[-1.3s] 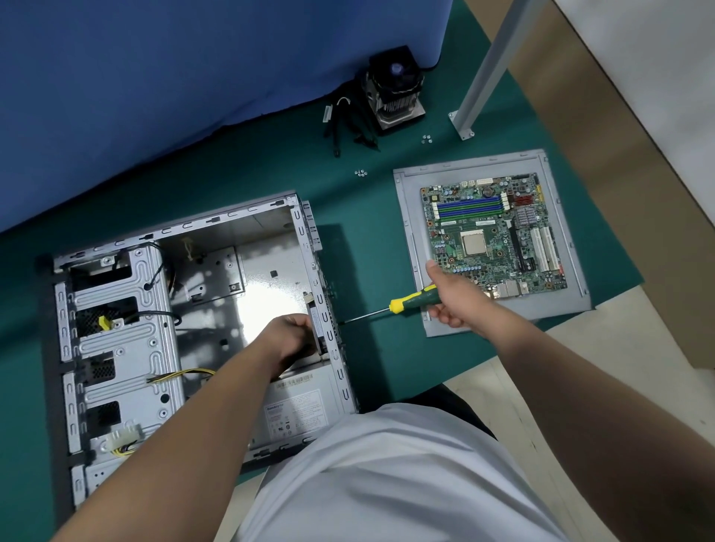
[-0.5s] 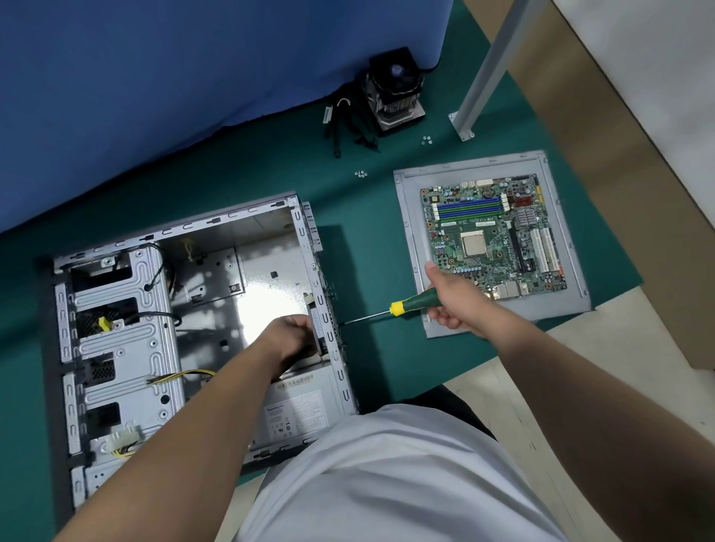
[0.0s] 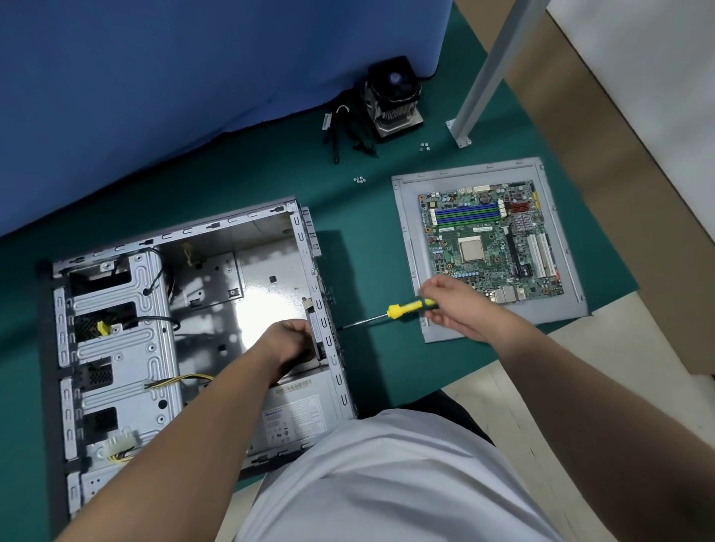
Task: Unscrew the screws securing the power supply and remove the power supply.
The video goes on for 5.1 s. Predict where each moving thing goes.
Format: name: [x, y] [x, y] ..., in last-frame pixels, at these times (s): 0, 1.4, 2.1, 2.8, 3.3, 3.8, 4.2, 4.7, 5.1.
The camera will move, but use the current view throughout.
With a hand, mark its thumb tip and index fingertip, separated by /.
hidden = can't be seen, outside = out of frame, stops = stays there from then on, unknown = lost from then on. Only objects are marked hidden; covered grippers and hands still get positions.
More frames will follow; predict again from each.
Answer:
yellow and green screwdriver: [398, 311] [382, 292] stops
small silver screw: hidden hidden hidden hidden hidden hidden [346, 317] [351, 265] [355, 228]
right hand: [423, 295]/[422, 297] [403, 313]/[389, 307] [343, 334]/[344, 339] [339, 336]/[338, 332] [338, 334]/[339, 331] [348, 329]/[348, 328] [352, 317]/[343, 308] [367, 273]/[363, 267] [372, 205]/[369, 200]

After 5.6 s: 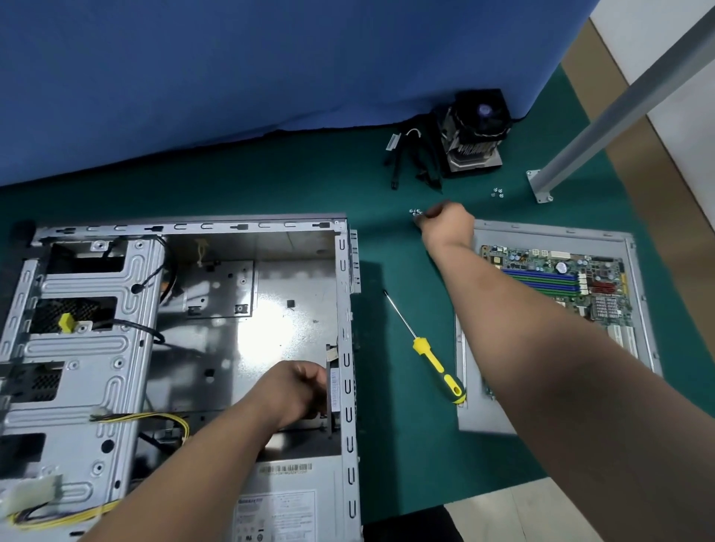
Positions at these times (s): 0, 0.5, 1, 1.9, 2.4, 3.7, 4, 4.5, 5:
yellow and green screwdriver: [422, 346] [422, 346] [422, 346] [427, 339] [454, 369] [438, 401] [438, 403] stops
left hand: [303, 404]/[330, 398] [303, 406]/[329, 401] [304, 397]/[330, 393] [313, 402]/[328, 402] [315, 405]/[325, 399] [314, 420]/[339, 406] stops
right hand: [418, 217]/[425, 217] [424, 221]/[426, 219] [416, 336]/[428, 323] [425, 345]/[428, 303] [466, 359]/[504, 327] [456, 389]/[490, 374] [456, 391]/[489, 376] [455, 395]/[487, 380] [456, 398]/[488, 384]

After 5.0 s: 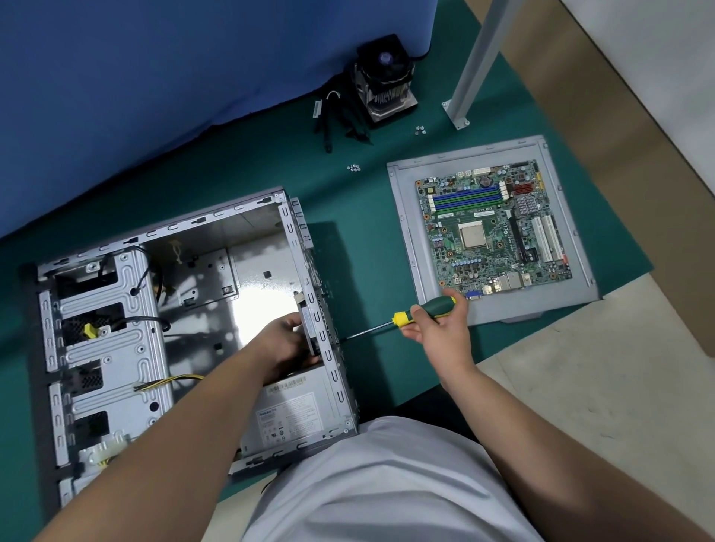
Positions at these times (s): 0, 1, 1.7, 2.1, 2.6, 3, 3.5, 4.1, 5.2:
right hand: [414, 308]/[439, 291] [416, 321]/[435, 303] [432, 282]/[425, 296] [430, 280]/[427, 298] [431, 293]/[425, 296] [428, 287]/[430, 299] [430, 289]/[432, 298] [430, 282]/[430, 303] [435, 293]/[429, 292]

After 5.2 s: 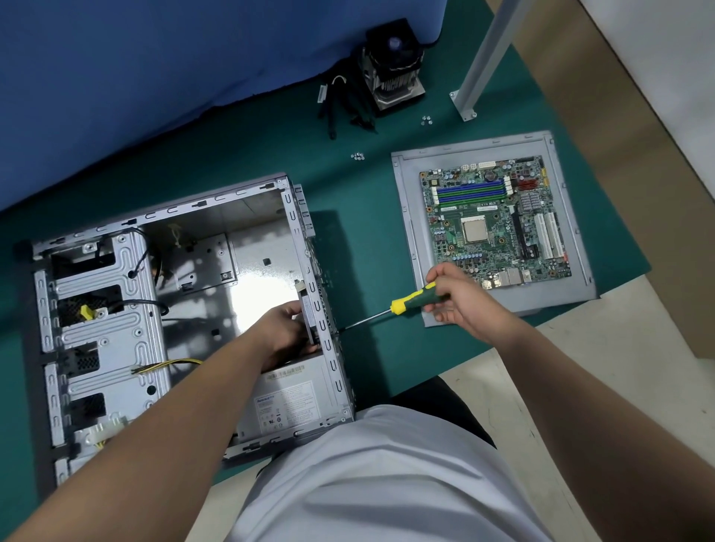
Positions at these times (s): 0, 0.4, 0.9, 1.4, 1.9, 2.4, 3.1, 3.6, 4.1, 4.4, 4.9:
yellow and green screwdriver: [400, 306] [401, 308] [405, 307] [384, 278] stops
small silver screw: hidden hidden hidden hidden hidden hidden hidden hidden hidden [350, 331] [359, 242]
right hand: [435, 285]/[429, 284] [424, 290]/[425, 292] [429, 297]/[428, 291] [397, 304]/[396, 301] [391, 299]/[388, 295] [339, 328]/[338, 334] [338, 328]/[340, 331] [340, 332]/[339, 336] [343, 331]/[339, 331] [356, 325]/[351, 322] [375, 256]/[371, 253]

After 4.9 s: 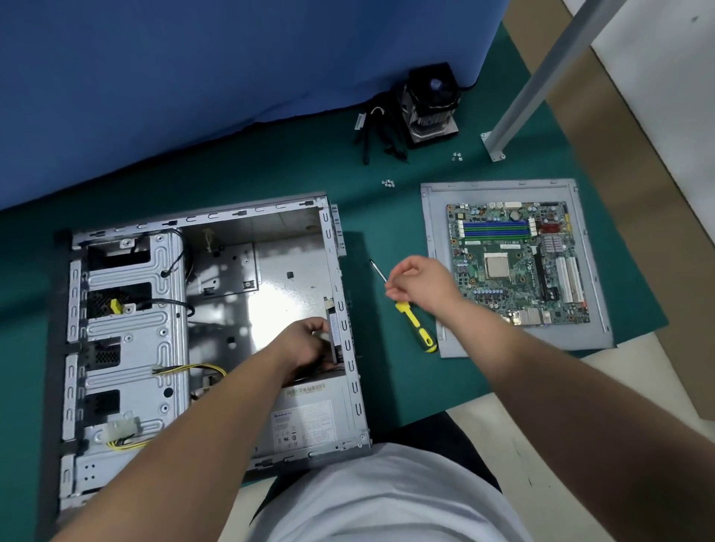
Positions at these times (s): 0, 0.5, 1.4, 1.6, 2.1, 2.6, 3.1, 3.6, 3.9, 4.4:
short black cable with switch and white label: hidden hidden hidden [304, 317] [302, 293] [308, 286] [324, 293] [339, 254] [394, 161] [373, 100]
small silver screw: [382, 265] [398, 184] hidden hidden hidden hidden hidden hidden hidden hidden
left hand: [325, 354]/[337, 340] [320, 345]/[333, 346] [314, 344]/[321, 340] [295, 318]/[297, 313] [301, 304]/[300, 311] [298, 291]/[294, 325] [312, 303]/[309, 337] [295, 236]/[284, 233] [275, 191]/[267, 178] [284, 194]/[276, 194]
right hand: [398, 280]/[394, 277] [406, 184]/[397, 180] [390, 268]/[388, 260] [381, 288]/[375, 282] [305, 279]/[312, 289] [316, 253]/[318, 266] [341, 259]/[343, 271] [380, 268]/[380, 263] [424, 199]/[424, 194] [393, 143]/[397, 138]

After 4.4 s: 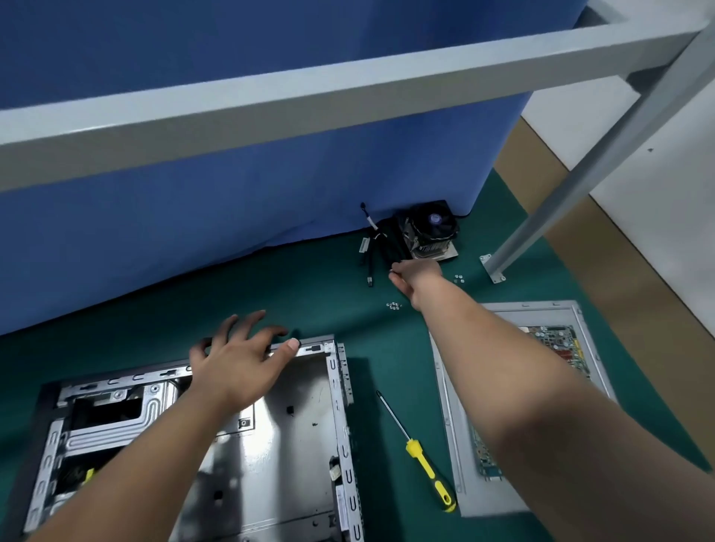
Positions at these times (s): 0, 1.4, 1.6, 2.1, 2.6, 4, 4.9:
yellow and green screwdriver: [414, 449] [458, 396] [456, 401] [463, 445] stops
open metal computer case: [201, 486] [201, 486] [201, 486] [201, 486] [206, 504] [267, 453] [282, 460]
left hand: [292, 339]/[284, 330] [294, 339]/[284, 333] [295, 341]/[285, 335] [220, 419]/[212, 387] [179, 516]/[177, 444] [250, 417]/[247, 353] [131, 528]/[149, 437]
right hand: [399, 272]/[402, 265] [467, 408]/[466, 397] [464, 411]/[468, 398] [336, 427]/[342, 375] [320, 462]/[340, 440] [337, 509]/[356, 511] [421, 438]/[409, 410]

